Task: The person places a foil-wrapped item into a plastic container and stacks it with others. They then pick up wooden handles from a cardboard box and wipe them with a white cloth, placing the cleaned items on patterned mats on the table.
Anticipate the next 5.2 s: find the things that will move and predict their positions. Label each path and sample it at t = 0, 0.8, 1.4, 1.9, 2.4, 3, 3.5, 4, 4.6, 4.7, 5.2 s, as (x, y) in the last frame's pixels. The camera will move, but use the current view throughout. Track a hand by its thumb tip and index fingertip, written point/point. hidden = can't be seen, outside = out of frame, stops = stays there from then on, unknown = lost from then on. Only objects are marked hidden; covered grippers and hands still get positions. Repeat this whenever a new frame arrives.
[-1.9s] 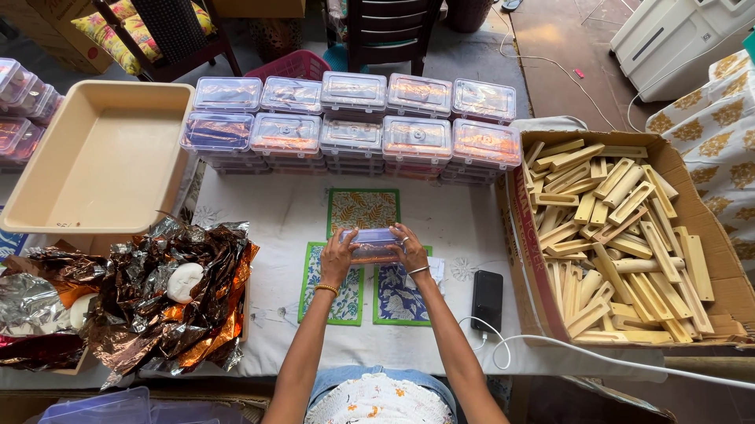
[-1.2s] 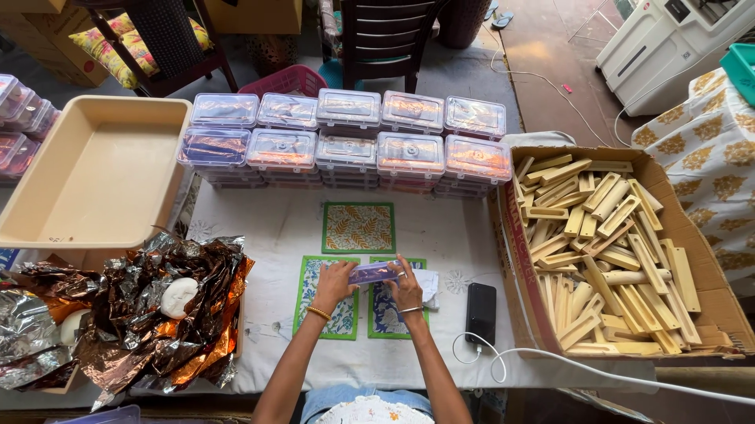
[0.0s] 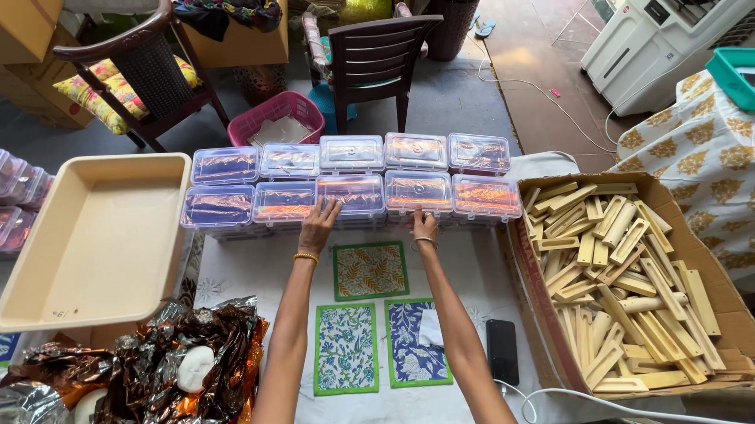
clear plastic container with foil-wrapped item: (350, 196) (349, 197) (366, 192) stops
wooden handle: hidden hidden hidden hidden hidden hidden hidden (569, 259) (401, 338) (402, 341) (400, 345)
left hand: (326, 214)/(340, 198) (333, 235)/(339, 207) (337, 383)/(324, 366) (213, 387)/(185, 395) (230, 405)/(186, 423) (396, 350)/(391, 333) (431, 368)/(421, 333) (431, 339)/(430, 330) (406, 336)/(408, 334) (405, 341)/(409, 334) (405, 343)/(410, 335)
right hand: (417, 203)/(415, 215) (394, 286)/(395, 284) (384, 383)/(386, 365) (388, 375)/(389, 365) (505, 286)/(506, 277) (578, 273)/(581, 283) (579, 263)/(569, 234) (562, 279)/(570, 282) (548, 241)/(553, 237) (584, 237)/(597, 232) (570, 248)/(597, 244)

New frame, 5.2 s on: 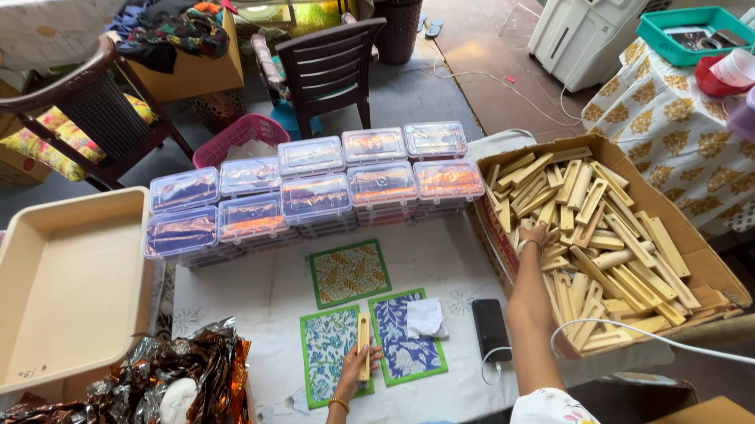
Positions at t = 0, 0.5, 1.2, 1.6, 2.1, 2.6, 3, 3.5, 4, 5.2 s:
wooden handle: hidden hidden (561, 228) (398, 308) (376, 315) (367, 317) stops
white cloth: (425, 318) (425, 318) (425, 318) (425, 318) (425, 318) (419, 327) (398, 316) (341, 356) (368, 329) (375, 326)
left hand: (366, 343)/(373, 335) (366, 342)/(371, 335) (366, 347)/(369, 338) (364, 359)/(351, 338) (361, 363)/(351, 344) (359, 363)/(344, 345) (356, 369)/(346, 352) (344, 367)/(335, 350) (337, 353)/(331, 335) (330, 353)/(334, 343)
right hand: (518, 225)/(543, 217) (526, 230)/(555, 225) (553, 221)/(568, 219) (395, 299)/(396, 284) (383, 316)/(367, 303) (407, 347)/(414, 319) (402, 327)/(397, 321) (350, 366)/(340, 361) (365, 344)/(360, 336) (367, 339)/(367, 335)

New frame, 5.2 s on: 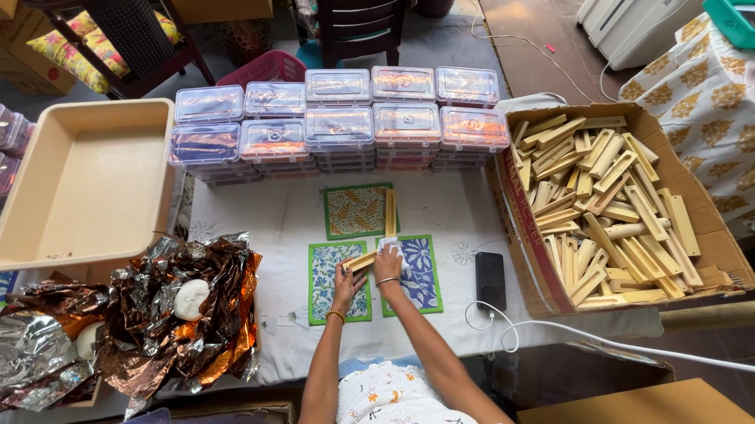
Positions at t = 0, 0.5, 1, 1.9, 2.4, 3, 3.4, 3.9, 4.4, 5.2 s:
white cloth: (390, 250) (389, 242) (362, 253) (360, 255) (358, 261) (357, 261) (383, 245) (365, 260) (355, 263) (353, 264)
right hand: (382, 259)/(382, 255) (392, 254)/(384, 246) (363, 261)/(362, 256) (357, 280)/(354, 256) (346, 283)/(345, 260) (351, 285)/(350, 258) (377, 265)/(377, 242) (360, 287)/(357, 258) (348, 290)/(351, 258) (348, 295)/(343, 264)

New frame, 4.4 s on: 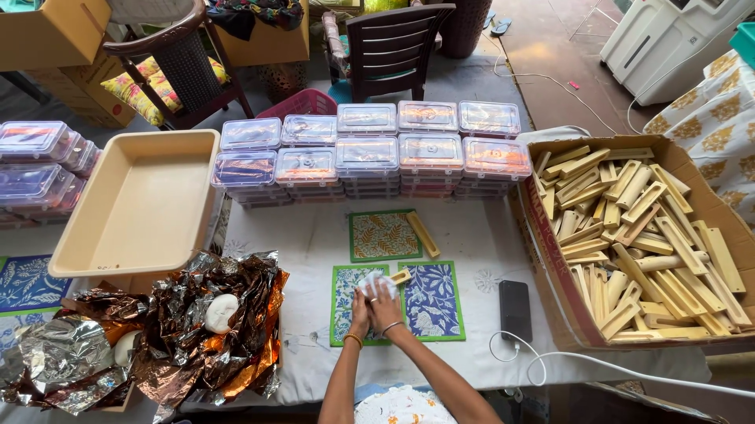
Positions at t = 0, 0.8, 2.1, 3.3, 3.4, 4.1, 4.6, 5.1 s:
white cloth: (376, 284) (374, 285) (381, 285) (404, 268) (397, 276) (402, 272) (400, 282) (370, 292)
left hand: (357, 282)/(367, 276) (361, 283)/(368, 280) (377, 299)/(377, 289) (377, 293)/(376, 289) (378, 293)/(376, 290) (375, 295)/(370, 282) (382, 301)/(372, 283) (355, 285)/(370, 289)
right hand: (368, 311)/(373, 279) (368, 316)/(365, 284) (379, 288)/(378, 280) (394, 281)/(391, 267) (384, 287)/(381, 274) (397, 281)/(401, 279) (406, 294)/(396, 274) (372, 310)/(361, 293)

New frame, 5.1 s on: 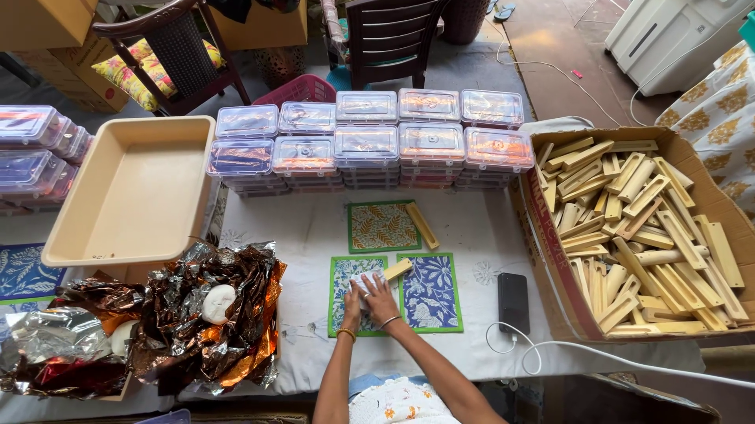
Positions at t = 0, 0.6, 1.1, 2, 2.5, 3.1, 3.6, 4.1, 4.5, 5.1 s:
white cloth: (366, 285) (391, 270) (400, 268) (407, 264) (384, 276) (371, 279) (407, 266) (390, 274) (408, 263) (411, 263)
left hand: (351, 277)/(366, 281) (354, 281)/(370, 279) (351, 281)/(370, 279) (353, 282)/(370, 279) (350, 280)/(368, 277) (357, 282)/(367, 278) (379, 287)/(376, 277) (380, 295)/(370, 271) stops
right hand: (368, 303)/(357, 285) (374, 282)/(379, 262) (388, 282)/(384, 262) (401, 273)/(400, 256) (381, 291)/(370, 272) (367, 300)/(356, 282) (399, 272)/(397, 261) (379, 289)/(371, 275) (393, 271)/(394, 258) (399, 274)/(395, 262)

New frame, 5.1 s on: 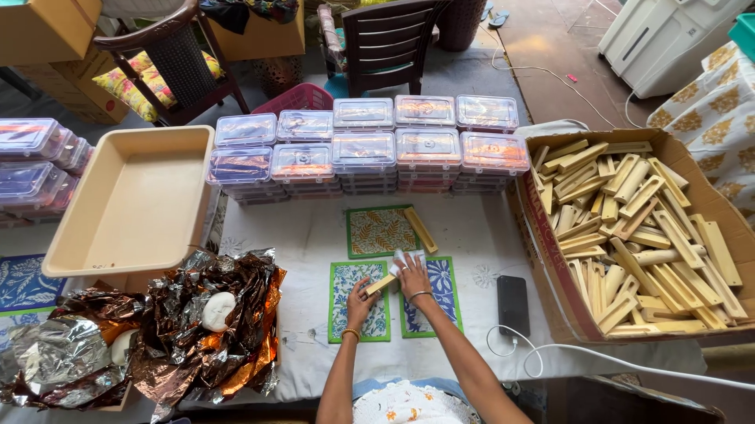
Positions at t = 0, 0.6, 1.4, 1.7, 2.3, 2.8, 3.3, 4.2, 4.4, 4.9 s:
wooden handle: (385, 281) (385, 280) (392, 274) (402, 279) (395, 272) (404, 273) (408, 271) (398, 266) (395, 257) (390, 250)
white cloth: (407, 261) (406, 264) (412, 255) (417, 252) (412, 251) (423, 255) (423, 257) (406, 242) (401, 243) (393, 259)
left hand: (379, 291)/(370, 274) (375, 285)/(371, 275) (387, 276)/(391, 276) (405, 287)/(398, 273) (388, 273)/(393, 274) (391, 275)/(397, 276) (394, 282)/(404, 282) (402, 274)/(395, 267) (382, 263)/(394, 271) (394, 280)/(384, 271)
right hand: (396, 273)/(391, 261) (405, 274)/(401, 260) (397, 261)/(405, 251) (417, 249)/(414, 242) (406, 253)/(430, 241) (429, 230)/(425, 246) (443, 239)/(423, 245) (404, 232)/(398, 242) (398, 237)/(391, 240) (391, 252)/(391, 249)

